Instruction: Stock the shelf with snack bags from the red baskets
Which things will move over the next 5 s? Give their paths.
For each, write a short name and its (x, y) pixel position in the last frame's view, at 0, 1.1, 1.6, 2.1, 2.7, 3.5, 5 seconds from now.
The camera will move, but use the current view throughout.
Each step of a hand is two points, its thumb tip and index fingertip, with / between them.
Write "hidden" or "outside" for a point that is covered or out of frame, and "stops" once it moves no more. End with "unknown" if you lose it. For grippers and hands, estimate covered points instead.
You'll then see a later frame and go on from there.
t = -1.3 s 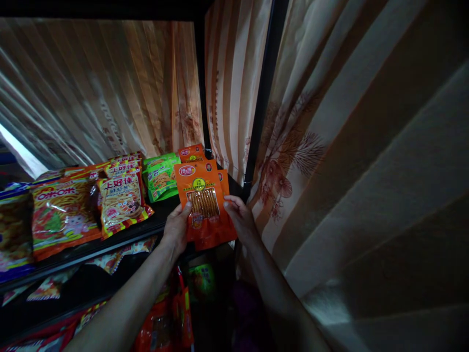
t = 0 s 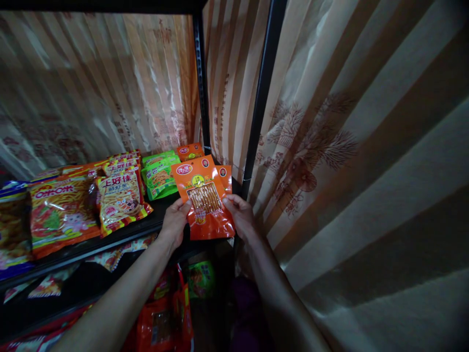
orange spicy strip snack packet: (202, 197) (203, 188) (198, 181) (194, 191) (178, 194) (188, 195) (202, 220)
orange spicy strip snack packet: (221, 204) (226, 198) (221, 196) (219, 203) (217, 197) (211, 217) (227, 192)
left hand: (196, 200)/(195, 197) (191, 191)/(178, 181) unknown
right hand: (223, 199)/(222, 200) (226, 200)/(226, 198) (223, 206)/(220, 202) (219, 210)/(215, 194) (226, 198)/(220, 192) (216, 205)/(213, 204) (225, 196)/(222, 194)

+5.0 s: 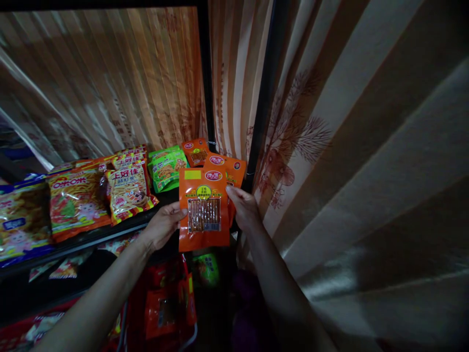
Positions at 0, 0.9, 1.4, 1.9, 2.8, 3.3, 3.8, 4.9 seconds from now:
orange spicy strip snack packet: (204, 210) (212, 180) (217, 188) (211, 208) (215, 189) (211, 186) (211, 176) (198, 161)
orange spicy strip snack packet: (228, 184) (205, 176) hidden hidden (228, 206) (224, 202) (231, 189) (201, 189)
left hand: (194, 211)/(197, 205) (217, 188)/(225, 185) (198, 189)/(196, 184) (204, 210)/(201, 215) (202, 192)/(202, 195) (201, 190)/(201, 187) (200, 180)/(202, 177) (188, 165)/(190, 161)
right hand: (227, 187)/(224, 186) (216, 197)/(210, 184) (229, 189)/(226, 189) (221, 201)/(222, 204) (228, 193)/(227, 199) (228, 187)/(222, 192) (226, 190)/(227, 179) (213, 175)/(213, 172)

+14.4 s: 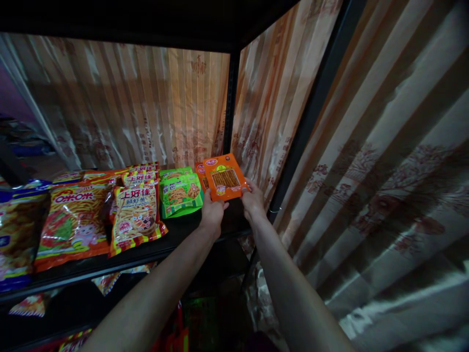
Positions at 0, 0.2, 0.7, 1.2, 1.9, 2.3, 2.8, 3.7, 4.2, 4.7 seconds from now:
orange spicy strip snack packet: (224, 178) (221, 181) (215, 181) stops
left hand: (226, 204)/(218, 185) (227, 212)/(221, 195) (228, 294)/(236, 289) (227, 270)/(237, 271) (225, 278)/(231, 285) (225, 280)/(232, 288) (221, 290)/(228, 295) unknown
right hand: (241, 186)/(239, 178) (235, 188)/(232, 179) (228, 186)/(226, 178) (226, 190)/(227, 188) (229, 190)/(229, 182) (229, 190)/(228, 183) (223, 189)/(230, 185) (193, 251)/(191, 233) (173, 346)/outside outside

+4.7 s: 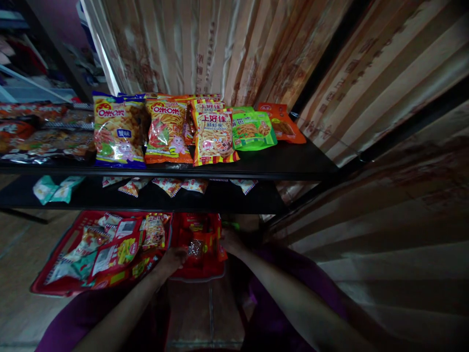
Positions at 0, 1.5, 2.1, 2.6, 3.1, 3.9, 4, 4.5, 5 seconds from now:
orange spicy strip snack packet: (195, 249) (207, 229) (210, 232) (197, 223) (191, 218) (198, 222) (199, 222) (189, 214) (190, 223)
left hand: (186, 259)/(190, 257) (202, 220)/(201, 216) (201, 223)/(203, 221) (186, 216)/(189, 211) (177, 211)/(183, 207) (187, 213)/(191, 210) (189, 215)/(192, 211) (194, 218)/(195, 210) (182, 216)/(188, 209)
right hand: (219, 242)/(215, 242) (233, 204)/(227, 202) (230, 208)/(227, 206) (220, 229)/(215, 225) (211, 235)/(209, 229) (217, 229)/(214, 224) (217, 228)/(213, 223) (209, 236)/(199, 227) (210, 230)/(207, 218)

